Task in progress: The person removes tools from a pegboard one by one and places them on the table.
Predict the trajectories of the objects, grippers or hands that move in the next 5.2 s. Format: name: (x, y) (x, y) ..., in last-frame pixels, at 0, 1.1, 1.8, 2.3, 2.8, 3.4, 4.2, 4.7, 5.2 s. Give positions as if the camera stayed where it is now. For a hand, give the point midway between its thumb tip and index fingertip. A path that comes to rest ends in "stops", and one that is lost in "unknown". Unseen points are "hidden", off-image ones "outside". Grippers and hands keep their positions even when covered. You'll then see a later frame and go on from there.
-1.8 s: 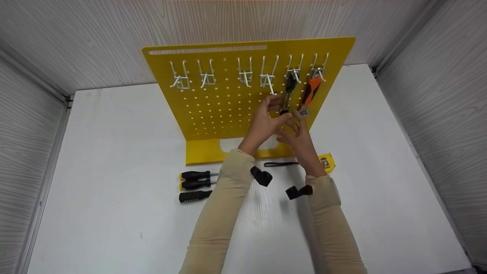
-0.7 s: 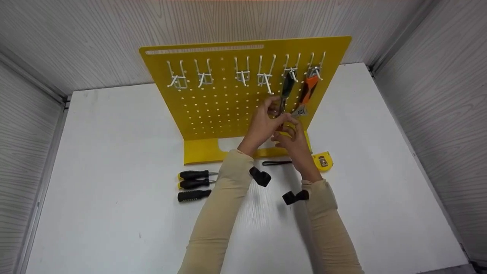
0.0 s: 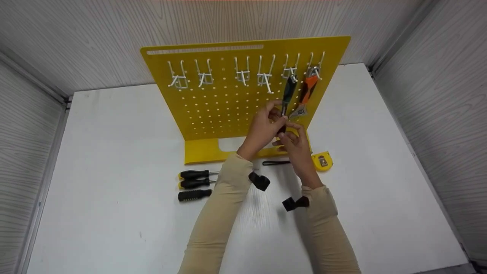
ratchet wrench with dark green handle: (286, 102) (290, 112) (285, 125) (284, 134) (287, 140) (289, 152) (288, 160) (286, 165) (287, 169)
left hand: (283, 106) (287, 117) (281, 121) (274, 124) (271, 132) (270, 148) (268, 158) (267, 164) (267, 167)
right hand: (279, 125) (287, 133) (285, 142) (292, 145) (304, 142) (307, 147) (304, 156) (302, 162) (302, 165)

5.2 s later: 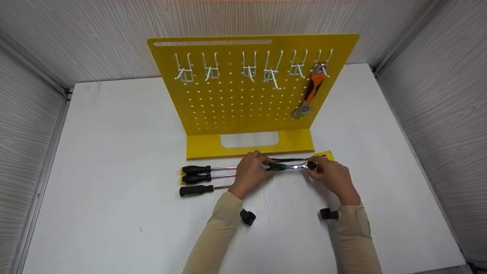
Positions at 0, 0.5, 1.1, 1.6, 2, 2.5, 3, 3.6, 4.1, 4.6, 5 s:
left hand: (269, 165) (269, 166) (269, 167) (268, 166) (268, 164) (269, 154) (275, 134) (285, 111) (294, 99) (303, 95) (312, 89)
right hand: (304, 163) (304, 165) (304, 166) (304, 166) (307, 163) (311, 151) (310, 140) (310, 126) (304, 117) (302, 112) (300, 112)

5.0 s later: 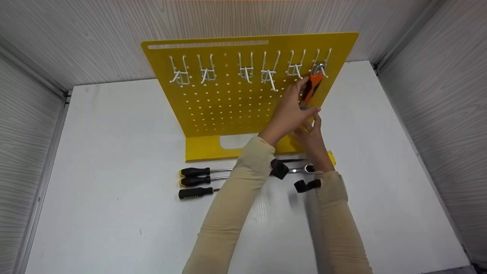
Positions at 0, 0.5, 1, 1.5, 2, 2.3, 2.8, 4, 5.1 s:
orange and black adjustable wrench: (310, 90) (310, 90) (310, 93) (309, 96) (311, 98) (312, 101) (318, 106) (318, 118) (304, 134)
left hand: (311, 89) (311, 89) (309, 89) (309, 89) (310, 91) (311, 94) (317, 97) (313, 107) (289, 120)
right hand: (299, 112) (297, 115) (292, 122) (292, 125) (294, 127) (294, 129) (298, 129) (309, 135) (312, 142)

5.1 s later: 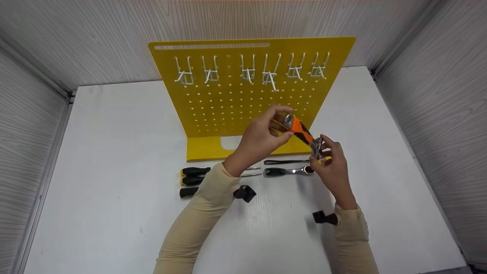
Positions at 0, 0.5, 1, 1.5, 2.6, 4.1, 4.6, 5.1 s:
orange and black adjustable wrench: (304, 135) (298, 144) (294, 161) (290, 172) (288, 183) (289, 189) stops
left hand: (289, 120) (276, 137) (269, 158) (265, 171) (263, 182) (263, 188) stops
right hand: (311, 143) (315, 149) (316, 159) (314, 168) (313, 178) (312, 184) stops

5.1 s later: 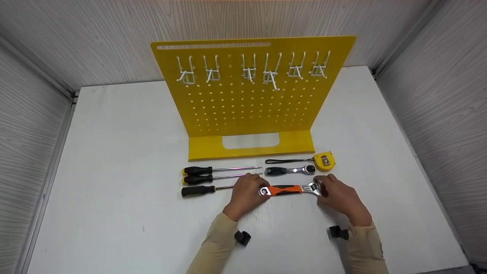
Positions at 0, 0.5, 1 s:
left hand: (265, 187) (266, 183) (260, 175)
right hand: (314, 185) (314, 175) (309, 167)

